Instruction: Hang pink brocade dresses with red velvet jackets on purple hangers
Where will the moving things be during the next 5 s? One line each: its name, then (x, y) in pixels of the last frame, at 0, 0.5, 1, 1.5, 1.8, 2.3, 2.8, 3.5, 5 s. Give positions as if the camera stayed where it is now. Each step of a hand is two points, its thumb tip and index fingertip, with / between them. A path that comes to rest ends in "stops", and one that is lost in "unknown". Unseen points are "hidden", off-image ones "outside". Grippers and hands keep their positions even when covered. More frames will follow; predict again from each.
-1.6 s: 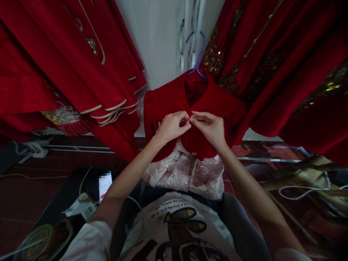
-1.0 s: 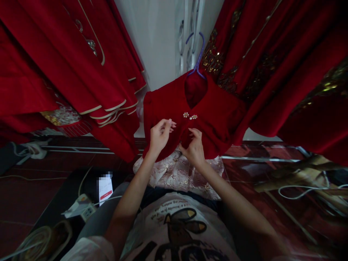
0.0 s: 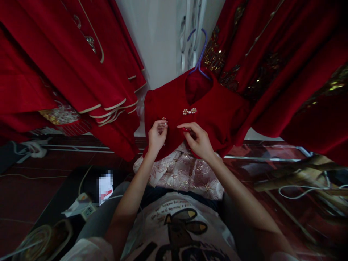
left hand: (167, 126)/(166, 123) (169, 126)/(168, 123) (170, 127)/(169, 123) (169, 128)/(170, 124) (169, 128)/(170, 125) (168, 126)/(168, 125) (160, 145)/(162, 142) (166, 147)/(165, 144) (167, 147)/(168, 144)
right hand: (186, 132)/(179, 127) (173, 126)/(172, 121) (173, 127)/(172, 122) (173, 126)/(171, 121) (174, 126)/(170, 122) (173, 125)/(168, 122) (188, 143)/(185, 140) (184, 151)/(186, 151) (172, 145)/(172, 145)

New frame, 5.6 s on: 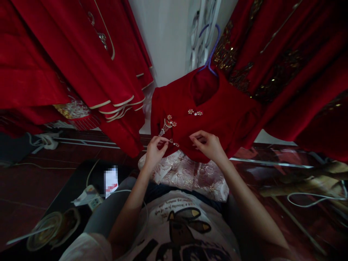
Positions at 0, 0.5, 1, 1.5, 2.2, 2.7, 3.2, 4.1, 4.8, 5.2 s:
red velvet jacket: (198, 117) (198, 118) (198, 116) (201, 116) (205, 116) (210, 116) (209, 116) (211, 92) (207, 95) (193, 106)
pink brocade dress: (184, 174) (184, 174) (184, 174) (184, 174) (184, 174) (184, 174) (184, 174) (184, 174) (184, 174) (191, 149)
left hand: (166, 143)/(168, 141) (174, 146)/(174, 145) (175, 146)/(174, 146) (173, 124)/(175, 121) (194, 118)/(196, 111) (198, 114)/(199, 113) (191, 110)/(188, 109) (171, 100)/(164, 96) (168, 94)/(165, 99) (165, 94)/(165, 100)
right hand: (190, 139)/(189, 139) (179, 147)/(178, 145) (178, 146)/(178, 146) (186, 152)/(186, 148) (200, 161)/(197, 157) (212, 157)/(206, 154) (199, 105)/(205, 96) (247, 88)/(257, 80) (248, 103)/(253, 100) (240, 99)/(247, 90)

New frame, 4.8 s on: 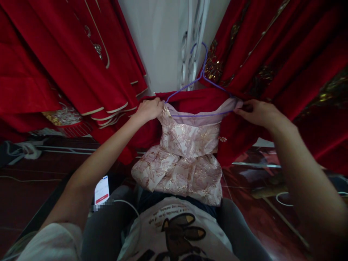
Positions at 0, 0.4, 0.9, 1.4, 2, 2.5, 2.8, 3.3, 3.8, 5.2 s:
red velvet jacket: (197, 104) (185, 114) stops
left hand: (161, 102)/(159, 106) (159, 102)/(159, 107) (157, 100)/(158, 106) (152, 100)/(153, 103) (176, 139)/(174, 139) (188, 127)/(186, 126) (178, 126)/(177, 126) (176, 126)/(175, 125) (185, 129)/(184, 129) (143, 102)/(144, 110)
right hand: (234, 111)/(239, 108) (227, 107)/(233, 98) (239, 94)/(236, 102) (251, 102)/(248, 103) (233, 138)/(232, 137) (250, 121)/(247, 120) unknown

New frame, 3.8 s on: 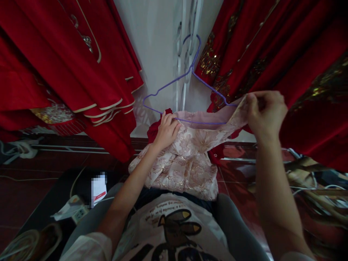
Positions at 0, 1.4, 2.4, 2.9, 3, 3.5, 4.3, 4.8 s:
red velvet jacket: (157, 127) (157, 127) hidden hidden (150, 135) (148, 138) (139, 118) (159, 112)
left hand: (180, 125)/(179, 126) (137, 99)/(139, 107) unknown
right hand: (250, 98)/(248, 97) (235, 92)/(232, 92) (227, 94)/(225, 98) (227, 94)/(225, 98) (228, 94)/(225, 98) (226, 95)/(224, 98) (229, 93)/(228, 96) (222, 93)/(226, 100)

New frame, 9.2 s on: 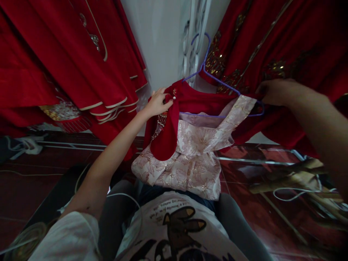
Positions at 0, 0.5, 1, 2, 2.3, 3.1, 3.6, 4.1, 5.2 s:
red velvet jacket: (190, 104) (193, 103) (193, 106) (196, 114) stops
left hand: (171, 102)/(170, 103) (169, 102)/(168, 103) (173, 105)/(170, 108) (188, 126)/(185, 129) (184, 122)/(181, 123) (185, 123)/(187, 114) (189, 117)/(189, 115) (189, 118)/(190, 118) (166, 123)/(163, 120)

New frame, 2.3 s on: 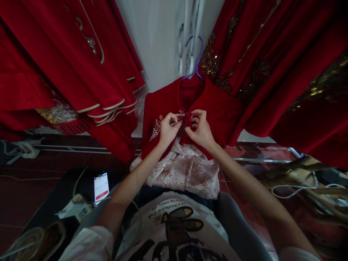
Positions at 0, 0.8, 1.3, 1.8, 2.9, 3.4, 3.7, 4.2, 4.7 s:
left hand: (181, 121)/(178, 123) (182, 123)/(184, 114) (185, 117)/(186, 115) (186, 118)/(187, 118) (164, 123)/(160, 121) (163, 122)/(161, 120) (163, 120)/(164, 119) (163, 122)/(164, 120) (164, 123)/(165, 120)
right hand: (187, 127)/(192, 114) (189, 114)/(190, 111) (190, 114)/(189, 108) (188, 116)/(188, 107) (203, 141)/(205, 138) (173, 129)/(177, 125) (166, 125)/(169, 120) (168, 123)/(171, 119) (167, 122)/(170, 118)

